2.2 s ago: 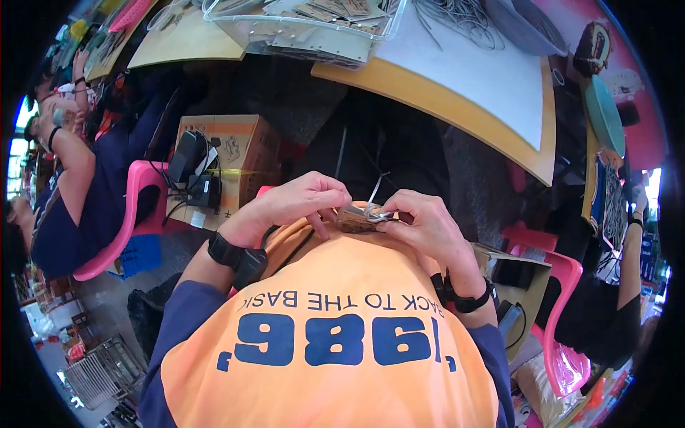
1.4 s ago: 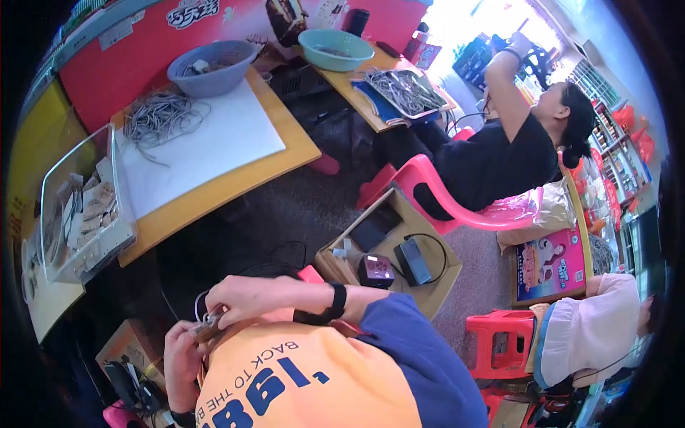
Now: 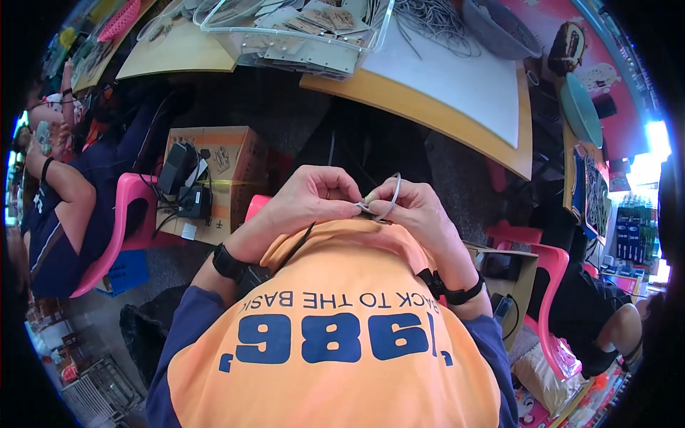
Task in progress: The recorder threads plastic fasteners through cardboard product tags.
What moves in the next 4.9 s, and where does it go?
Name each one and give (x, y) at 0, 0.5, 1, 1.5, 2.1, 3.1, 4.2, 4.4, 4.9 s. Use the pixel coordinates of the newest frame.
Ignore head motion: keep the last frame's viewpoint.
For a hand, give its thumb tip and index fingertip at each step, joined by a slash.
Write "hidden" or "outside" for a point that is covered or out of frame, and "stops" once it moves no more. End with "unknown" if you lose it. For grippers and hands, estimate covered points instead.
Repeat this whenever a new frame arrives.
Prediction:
brown cardboard tag: (372, 215) (372, 224) (366, 211) (382, 212) (374, 204) (387, 159) (386, 135) (383, 131) (382, 139)
grey cord: (391, 201) (393, 197) (388, 176) (405, 169) (382, 175) (395, 131) (395, 129) (389, 121) (387, 126)
left hand: (356, 206)/(357, 200) (352, 201)/(358, 201) (353, 192)/(360, 198) (378, 191)/(377, 191) (362, 187)/(367, 185) (375, 141)/(377, 139) (379, 131)/(383, 130) (375, 128)/(378, 126) (374, 134)/(376, 126)
right hand: (372, 202)/(366, 199) (370, 211)/(368, 204) (371, 197)/(363, 190) (394, 162)/(391, 167) (444, 160)/(435, 172) (419, 137)/(407, 125) (386, 145)/(385, 172) (396, 132)/(400, 130) (388, 131)/(386, 135)

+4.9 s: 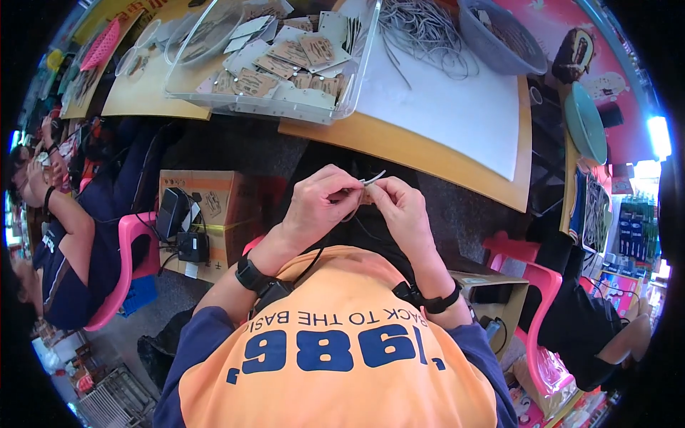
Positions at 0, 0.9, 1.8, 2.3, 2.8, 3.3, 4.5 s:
brown cardboard tag: (363, 196) hidden (348, 214) (347, 225) (362, 255) (366, 251) (365, 272)
grey cord: (368, 182) (363, 195) (363, 176) (362, 191) (388, 216) (396, 210) (439, 218)
left hand: (354, 191)/(356, 185) (343, 209)/(347, 204) (342, 193)/(338, 182) (343, 200)/(352, 195) (356, 228)/(363, 229) (368, 232)/(374, 232) (393, 242)/(394, 255)
right hand: (369, 188)/(368, 189) (357, 202)/(358, 204) (437, 171)/(431, 170) (365, 221)/(360, 229) (404, 197)/(389, 200) (419, 182)/(409, 176) (520, 157)/(513, 152)

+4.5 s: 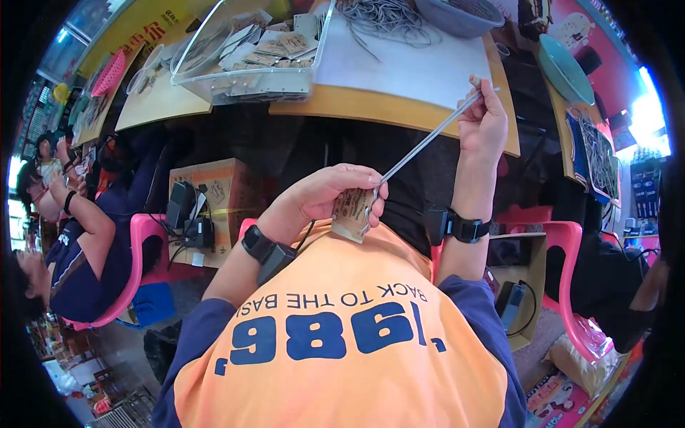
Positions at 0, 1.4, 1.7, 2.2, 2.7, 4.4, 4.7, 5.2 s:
brown cardboard tag: (352, 212) (322, 173) (335, 177) (334, 185) (312, 200) (314, 192) (315, 191) (320, 193)
grey cord: (417, 149) (326, 143) (340, 151) (344, 159) (334, 168) (327, 161) stops
left hand: (375, 175)/(379, 190) (315, 134)/(328, 138) (327, 141)/(342, 141) (336, 148)/(350, 151) (331, 167)/(341, 177) (322, 162)/(325, 157) (323, 158)/(324, 154) (325, 159)/(330, 158)
right hand: (483, 81)/(475, 80) (349, 160)/(351, 159) (354, 161)/(347, 165) (349, 164)/(349, 170) (349, 163)/(338, 150) (335, 158)/(338, 155) (331, 166)/(335, 162) (337, 153)/(337, 151)

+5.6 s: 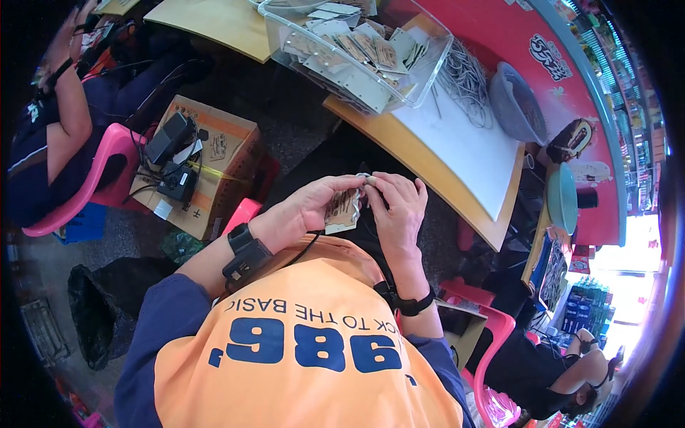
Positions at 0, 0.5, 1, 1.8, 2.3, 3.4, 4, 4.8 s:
brown cardboard tag: (342, 210) (346, 212) (348, 203) (342, 224) (353, 244) (385, 241) (418, 181) hidden
grey cord: (363, 182) (368, 179) (370, 181) (381, 212) (408, 216) (440, 218) (428, 159) hidden
left hand: (356, 175)/(362, 181) (366, 184)/(370, 182) (366, 186)/(372, 184) (369, 204)/(373, 208) (391, 226)/(388, 240) (420, 227)/(412, 239) (365, 144)/(389, 145) (375, 131)/(377, 84)
right hand: (370, 188)/(374, 181) (374, 185)/(381, 181) (371, 188)/(373, 185) (390, 217)/(388, 218) (439, 195)/(434, 196) (479, 190)/(469, 205) (433, 192)/(427, 185) (411, 149)/(406, 146)

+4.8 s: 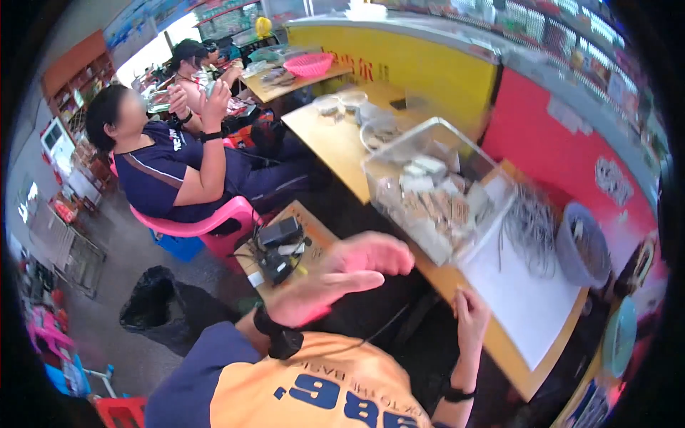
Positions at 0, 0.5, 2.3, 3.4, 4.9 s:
black wrist camera with strap: hidden hidden (525, 270) (584, 234) (520, 250)
left hand: (381, 278)/(401, 246) (359, 421)/(554, 233) (536, 269)/(536, 280) (483, 376)/(489, 376) (552, 307)/(546, 312)
right hand: (456, 293)/(453, 289) (409, 309)/(412, 301) (517, 287)/(519, 288) (585, 252)/(587, 240) (536, 304)/(531, 299)

